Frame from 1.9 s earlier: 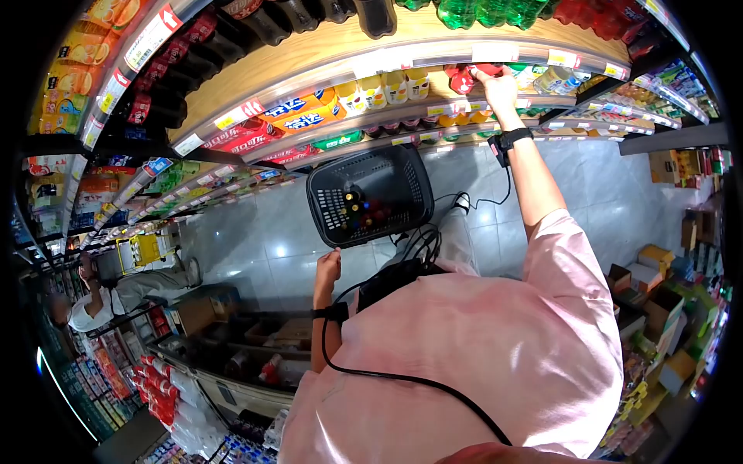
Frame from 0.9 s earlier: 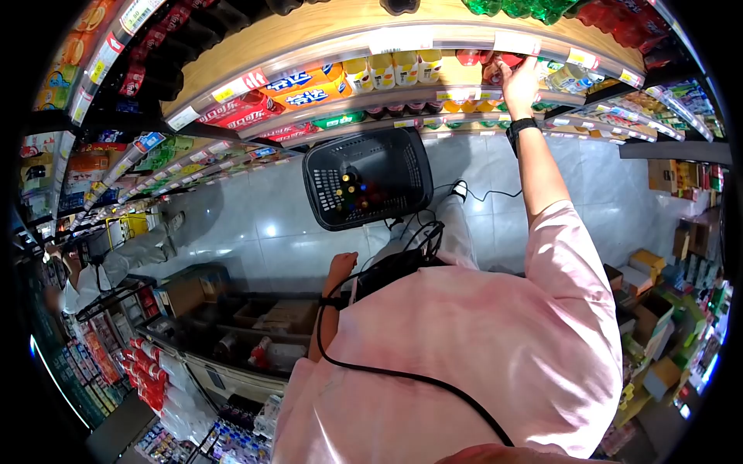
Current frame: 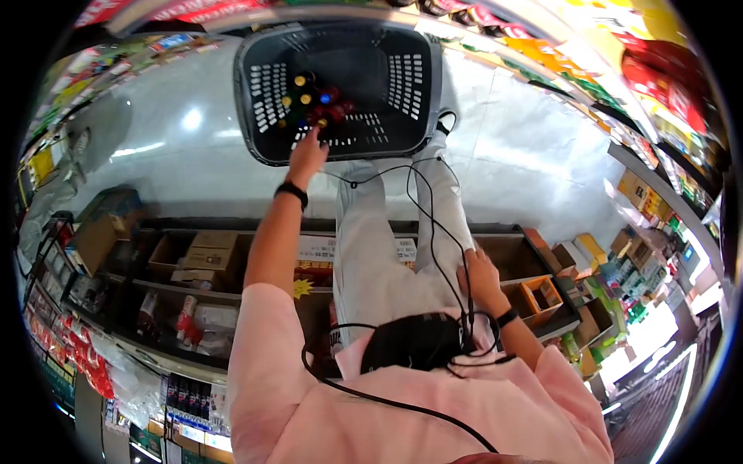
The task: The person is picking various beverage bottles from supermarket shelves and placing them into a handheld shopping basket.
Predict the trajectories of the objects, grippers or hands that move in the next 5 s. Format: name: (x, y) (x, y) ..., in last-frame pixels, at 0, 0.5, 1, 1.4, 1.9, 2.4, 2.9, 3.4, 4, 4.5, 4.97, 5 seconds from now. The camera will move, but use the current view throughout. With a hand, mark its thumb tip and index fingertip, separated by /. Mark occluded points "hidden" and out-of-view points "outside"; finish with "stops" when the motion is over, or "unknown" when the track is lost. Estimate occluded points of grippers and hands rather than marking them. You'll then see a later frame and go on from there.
red Fanta bottle with blue cap: (330, 95) (330, 97) (332, 101) (337, 169) outside hidden outside (694, 351) hidden hidden hidden hidden
left hand: (323, 145)/(313, 128) (331, 108)/(328, 97) (327, 109)/(328, 103) (321, 185)/(327, 173) unknown
right hand: (463, 272)/(471, 261) (455, 268)/(461, 257) (458, 268)/(465, 256) (477, 253)/(484, 242) (555, 330)/(574, 278) outside outside (663, 397)/(695, 359) unknown

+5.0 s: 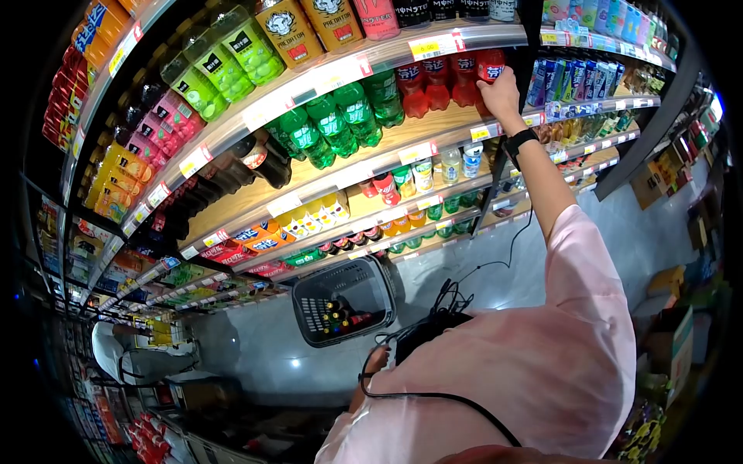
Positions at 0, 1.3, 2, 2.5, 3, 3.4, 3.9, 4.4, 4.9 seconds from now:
small red-label cola bottle: (358, 319) (358, 319) (358, 319) (357, 318) (359, 316) (336, 313) (329, 273) (365, 215) (362, 201)
left hand: (387, 341)/(390, 347) (388, 343)/(391, 348) (366, 350)/(366, 351) (348, 317)/(346, 316) (353, 317)/(354, 316) (325, 319)/(328, 317) (305, 275)/(304, 263) (323, 264)/(320, 247) (306, 352)/(308, 350)
right hand: (479, 79)/(502, 66) (474, 83)/(501, 63) (476, 330)/(478, 329) (454, 356)/(454, 351) (443, 358)/(445, 354) (437, 340)/(442, 338) (332, 288)/(333, 263) (349, 223)/(360, 206) (343, 192)/(362, 181)

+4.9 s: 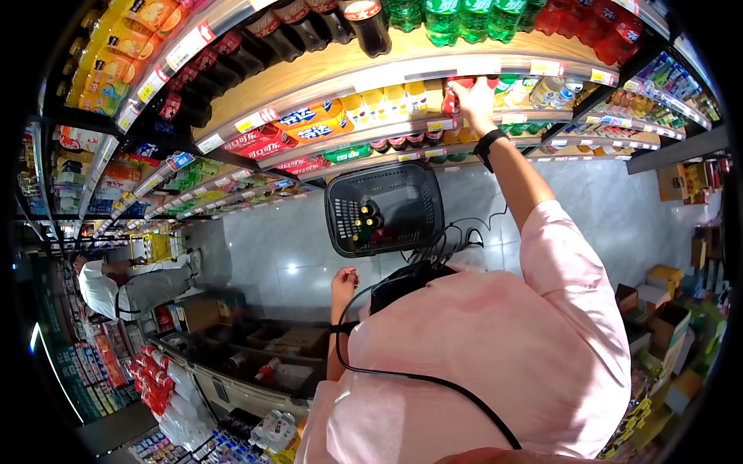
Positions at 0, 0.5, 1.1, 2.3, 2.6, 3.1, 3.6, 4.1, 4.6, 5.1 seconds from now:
red Fanta bottle with blue cap: (376, 237) (376, 237) (376, 237) (380, 229) (376, 222) (429, 193) (562, 132) (601, 71) (585, 23) (578, 19)
left hand: (353, 268)/(356, 266) (358, 274)/(361, 273) (365, 284)/(366, 287) (375, 235)/(376, 234) (380, 223)/(379, 224) (414, 198)/(425, 193) (569, 131)/(580, 124) (559, 112)/(558, 114) (433, 229)/(432, 235) (421, 261)/(423, 264)
right hand: (450, 80)/(471, 75) (448, 80)/(474, 77) (448, 190)/(455, 190) (474, 300)/(483, 287) (477, 290)/(486, 277) (497, 240)/(499, 233) (561, 152)/(573, 120) (612, 87)/(616, 71) (595, 19)/(604, 19) (577, 15)/(600, 16)

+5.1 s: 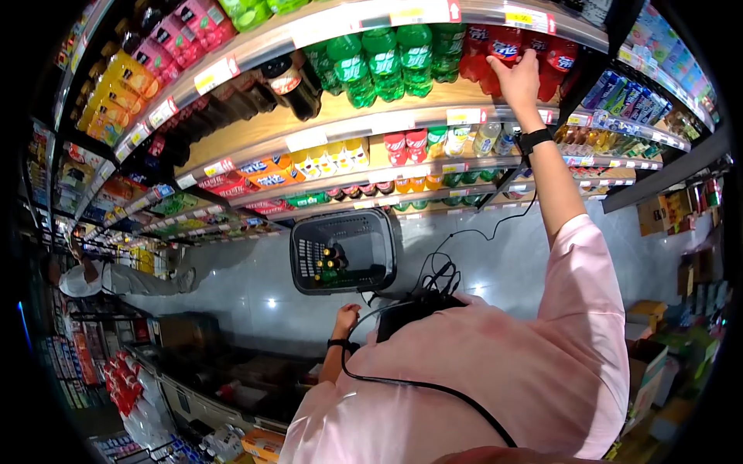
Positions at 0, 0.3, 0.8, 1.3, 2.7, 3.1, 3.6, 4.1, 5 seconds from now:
green Sprite bottle with yellow cap: (325, 275) (325, 275) (325, 275) (325, 275) (309, 277) (271, 271) (245, 221) (262, 190) (267, 211)
left hand: (358, 304)/(360, 307) (369, 323)/(369, 317) (361, 313)/(363, 321) (329, 285)/(328, 284) (299, 279)/(300, 273) (271, 266)/(274, 258) (203, 180)/(212, 181) (247, 217)/(252, 180) (275, 254)/(273, 224)
right hand: (486, 57)/(516, 51) (484, 60)/(514, 58) (452, 295)/(456, 290) (416, 340)/(417, 326) (382, 305)/(391, 292) (379, 284)/(389, 276) (257, 250)/(257, 205) (268, 218)/(257, 197) (261, 219)/(262, 175)

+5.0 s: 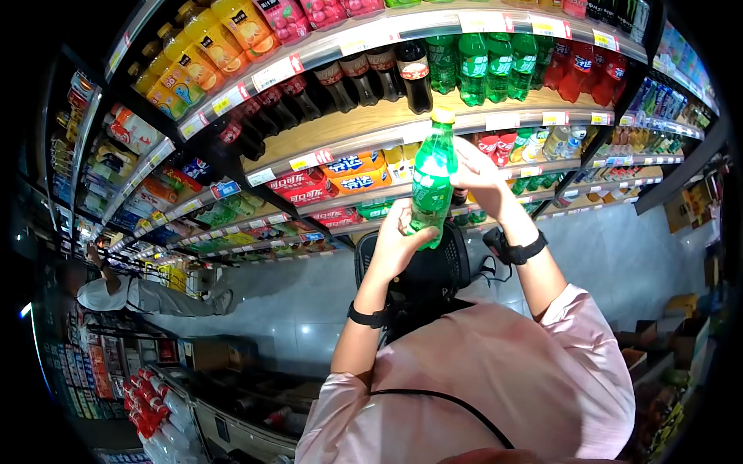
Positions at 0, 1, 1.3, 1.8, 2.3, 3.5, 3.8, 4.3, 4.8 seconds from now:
green Sprite bottle with yellow cap: (433, 180) (464, 83) (447, 77) (447, 81) hidden hidden hidden (441, 77) (441, 77)
green Sprite bottle with yellow cap: (389, 281) (389, 281) (389, 281) (389, 281) (389, 281) (390, 280) (389, 282) (380, 272) (382, 236)
left hand: (436, 229)/(428, 199) (376, 305)/(381, 314) (389, 340)/(389, 339) (396, 337)/(395, 335) (400, 345)/(401, 343) (389, 281)/(386, 278) (388, 282)/(389, 280) (378, 271)/(374, 267) (374, 216)/(364, 216)
right hand: (451, 177)/(440, 137) (467, 68)/(483, 53) (441, 50)/(463, 38) (433, 46)/(453, 42) (487, 285)/(492, 278) (504, 319)/(505, 306) (501, 316)/(502, 304) (477, 302)/(479, 299) (440, 246)/(439, 218)

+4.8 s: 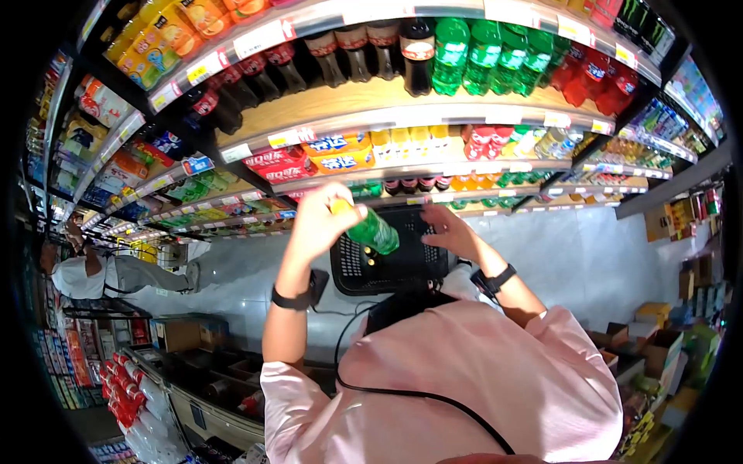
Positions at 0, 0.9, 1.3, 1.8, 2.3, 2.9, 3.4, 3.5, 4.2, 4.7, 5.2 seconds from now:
green Sprite bottle with yellow cap: (368, 227) (443, 180) (464, 178) (517, 156) (580, 86) (561, 71) (558, 76) (558, 76) (547, 78) (547, 78) hidden
left hand: (361, 206)/(350, 205) (441, 225)/(435, 192) (439, 217)/(455, 202) (451, 211)/(452, 191) (363, 270)/(368, 271) (377, 314)/(380, 315) (379, 307)/(382, 310) (379, 309)/(381, 309) (372, 319)/(373, 318) (381, 310)/(384, 313) (380, 283)/(376, 278)
right hand: (426, 238)/(427, 208) (441, 211)/(451, 187) (475, 188)/(482, 170) (518, 163)/(521, 145) (581, 81)/(582, 72) (564, 71)/(567, 59) (560, 68)/(563, 56) (559, 67)/(562, 56) (500, 208)/(496, 198) (463, 303)/(463, 299) (469, 312)/(471, 300)

